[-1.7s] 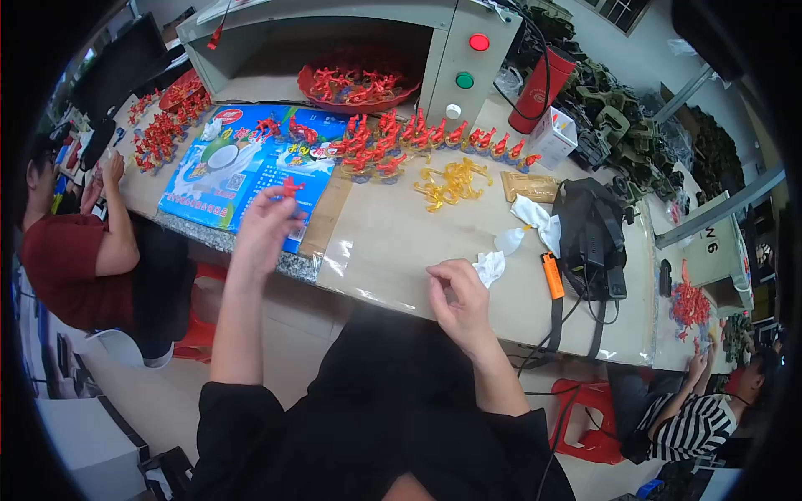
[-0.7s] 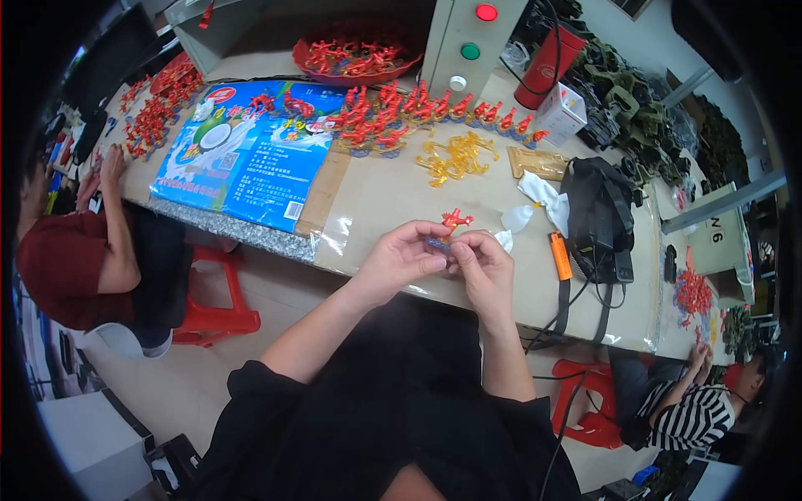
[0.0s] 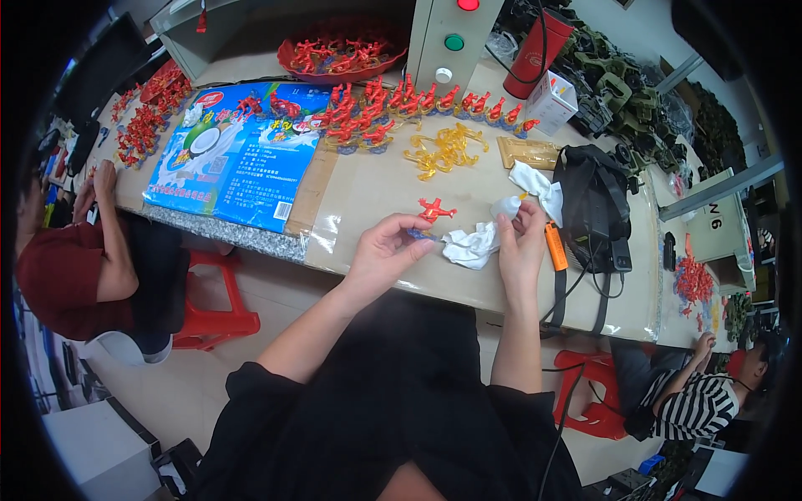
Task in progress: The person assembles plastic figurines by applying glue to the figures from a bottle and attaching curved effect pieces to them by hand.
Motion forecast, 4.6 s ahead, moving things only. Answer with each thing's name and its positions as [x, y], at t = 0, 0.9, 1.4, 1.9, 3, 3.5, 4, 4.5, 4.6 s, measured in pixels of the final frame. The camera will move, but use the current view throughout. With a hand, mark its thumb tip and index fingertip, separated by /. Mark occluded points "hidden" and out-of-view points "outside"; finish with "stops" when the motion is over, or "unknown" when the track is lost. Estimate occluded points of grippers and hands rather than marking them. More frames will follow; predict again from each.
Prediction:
white glue bottle with yellow nozzle: [508, 207] [487, 231] [479, 239] [476, 243] [474, 245] [491, 239] [486, 247] stops
left hand: [431, 251]/[429, 226] [426, 252]/[415, 222] [426, 253]/[412, 224] [425, 253]/[410, 225] [425, 254]/[411, 226] [424, 245]/[411, 222] [421, 253]/[410, 241] stops
right hand: [501, 220]/[519, 206] [504, 233]/[500, 220] [480, 243]/[489, 232] [474, 249]/[486, 238] [466, 249]/[483, 239] [503, 237]/[499, 228] [497, 247]/[493, 238] stops

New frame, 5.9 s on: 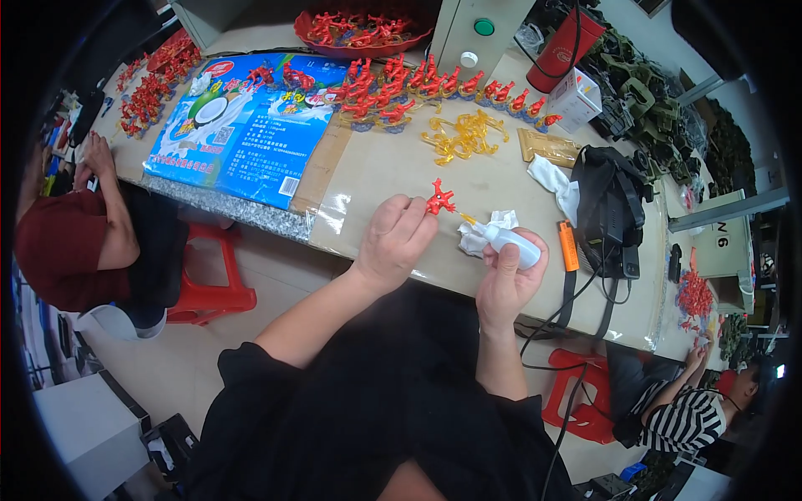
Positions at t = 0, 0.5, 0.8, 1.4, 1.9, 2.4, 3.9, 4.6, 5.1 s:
red figurine on a blue base: [439, 202] [437, 202] [440, 202] [439, 201] [440, 201] [431, 191] hidden [396, 169] [432, 187]
white glue bottle with yellow nozzle: [511, 245] [497, 247] [499, 246] [510, 249] [495, 243] [553, 214] [539, 205] stops
curved translucent yellow effect piece: hidden hidden hidden hidden hidden hidden [468, 172] [490, 192] [481, 195]
left hand: [424, 227]/[430, 219] [424, 230]/[432, 222] [426, 231]/[435, 221] [426, 230]/[435, 221] [429, 232]/[438, 221] [414, 214]/[420, 208] unknown
right hand: [516, 249]/[520, 233] [484, 246]/[509, 238] [485, 245]/[510, 238] [497, 245]/[521, 239] [481, 240]/[507, 234] [545, 215]/[564, 211] [476, 171]/[487, 178] [494, 190]/[488, 195] [477, 212]/[474, 198]

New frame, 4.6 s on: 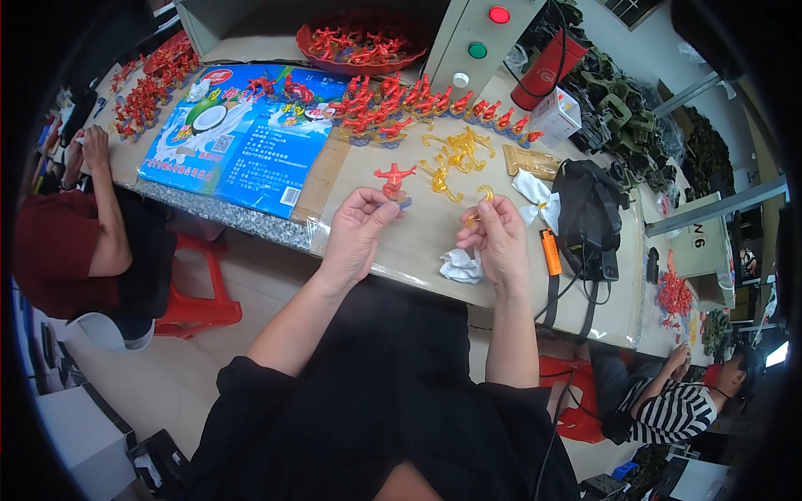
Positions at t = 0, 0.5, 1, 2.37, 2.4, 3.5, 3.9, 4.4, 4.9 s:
red figurine on a blue base: [395, 183] [428, 200] [430, 205] [434, 209] [435, 209] [432, 211] [431, 219] stops
curved translucent yellow effect piece: [480, 204] [472, 207] [458, 215] [433, 215] [434, 215] [419, 213] [419, 223] stops
left hand: [394, 209]/[388, 201] [420, 222]/[418, 217] [428, 230]/[421, 220] [436, 238]/[428, 208] [436, 238]/[428, 209] [427, 232]/[423, 216] [423, 237]/[426, 224] [424, 238]/[427, 228] [423, 240]/[425, 230]
right hand: [484, 203]/[478, 207] [469, 223]/[466, 210] [463, 227]/[461, 213] [456, 230]/[454, 220] [456, 229]/[454, 220] [441, 231]/[439, 226] [441, 240]/[442, 239] stops

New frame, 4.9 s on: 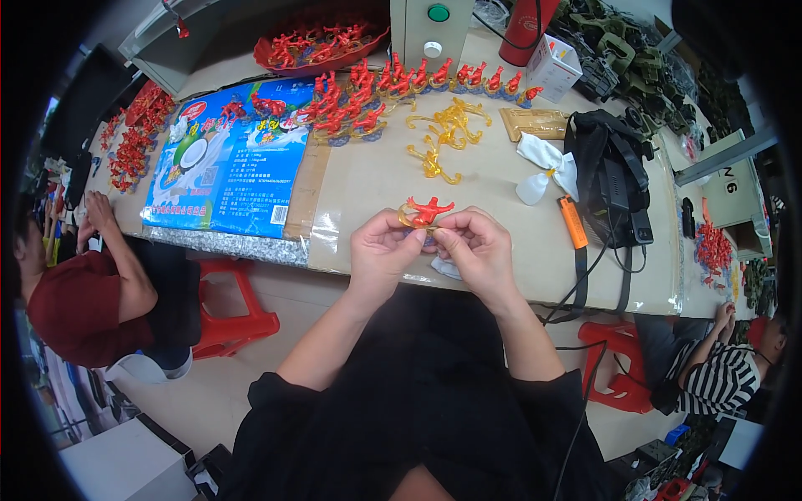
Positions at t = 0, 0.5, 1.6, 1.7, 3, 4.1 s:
red figurine on a blue base: [426, 214] [426, 217] [432, 203] [431, 203] [411, 208] [423, 199]
curved translucent yellow effect piece: [412, 219] [413, 224] [435, 212] [434, 211] [430, 204] [431, 196]
left hand: [422, 234]/[422, 223] [426, 235]/[418, 227] [426, 233]/[423, 214] [426, 232]/[423, 213] [424, 222]/[402, 180] [429, 206]/[427, 190]
right hand: [440, 233]/[439, 229] [440, 236]/[439, 230] [431, 242]/[436, 216] [430, 241]/[436, 213] [440, 220]/[443, 201] [443, 200]/[441, 199]

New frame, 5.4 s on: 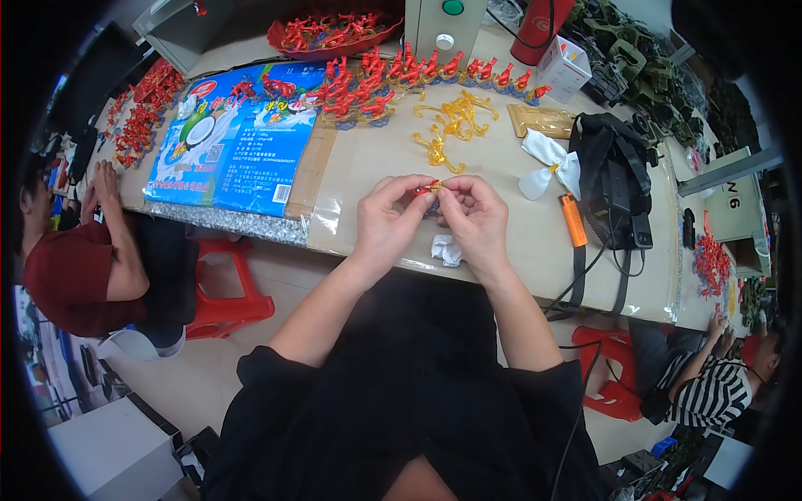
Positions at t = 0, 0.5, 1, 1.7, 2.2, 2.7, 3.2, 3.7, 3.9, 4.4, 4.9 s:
red figurine on a blue base: [425, 192] [427, 192] [426, 194] [412, 183] [413, 182] [430, 167] [430, 170] [427, 175] [428, 175] [424, 175] [377, 131]
curved translucent yellow effect piece: [434, 187] [435, 187] [435, 189] [431, 183] [429, 183] [421, 175] [414, 168] [412, 171] [413, 172] [411, 172] [376, 134]
right hand: [442, 195]/[444, 191] [442, 196]/[443, 194] [443, 196]/[444, 194] [447, 196]/[447, 179] [435, 199]/[433, 193] [437, 202]/[435, 194] [444, 191]/[442, 188] [441, 190]/[438, 195] [441, 192]/[439, 196] [439, 191]/[438, 194] [442, 221]/[452, 199]

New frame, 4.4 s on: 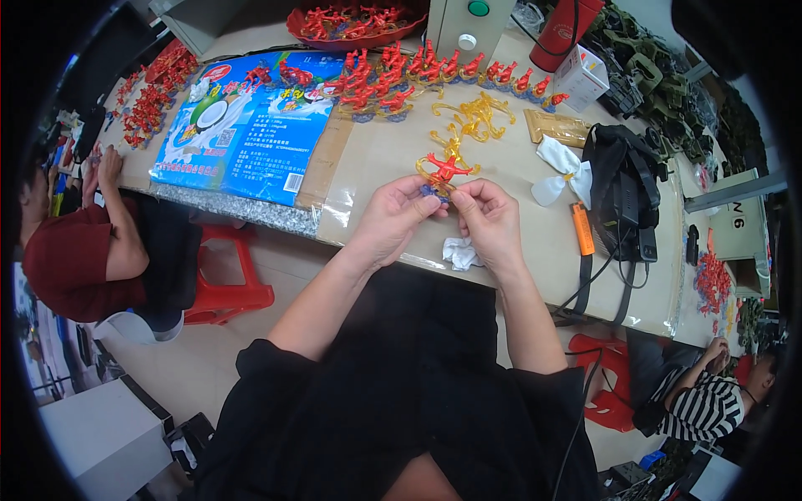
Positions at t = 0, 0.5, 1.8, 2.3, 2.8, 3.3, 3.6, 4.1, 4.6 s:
red figurine on a blue base: [444, 175] [397, 127] [390, 112] stops
curved translucent yellow effect piece: [429, 172] [394, 131] hidden hidden hidden hidden hidden hidden hidden
left hand: [439, 202]/[446, 184] [406, 143]/[396, 133] [437, 225]/[439, 217] [496, 254]/[500, 250] [486, 263]/[493, 257] [488, 271]/[500, 266] stops
right hand: [456, 193]/[453, 196] [456, 223]/[468, 202] [507, 308]/[505, 306] [652, 353]/[649, 353] [691, 287]/[715, 283] [692, 284]/[705, 275] stops

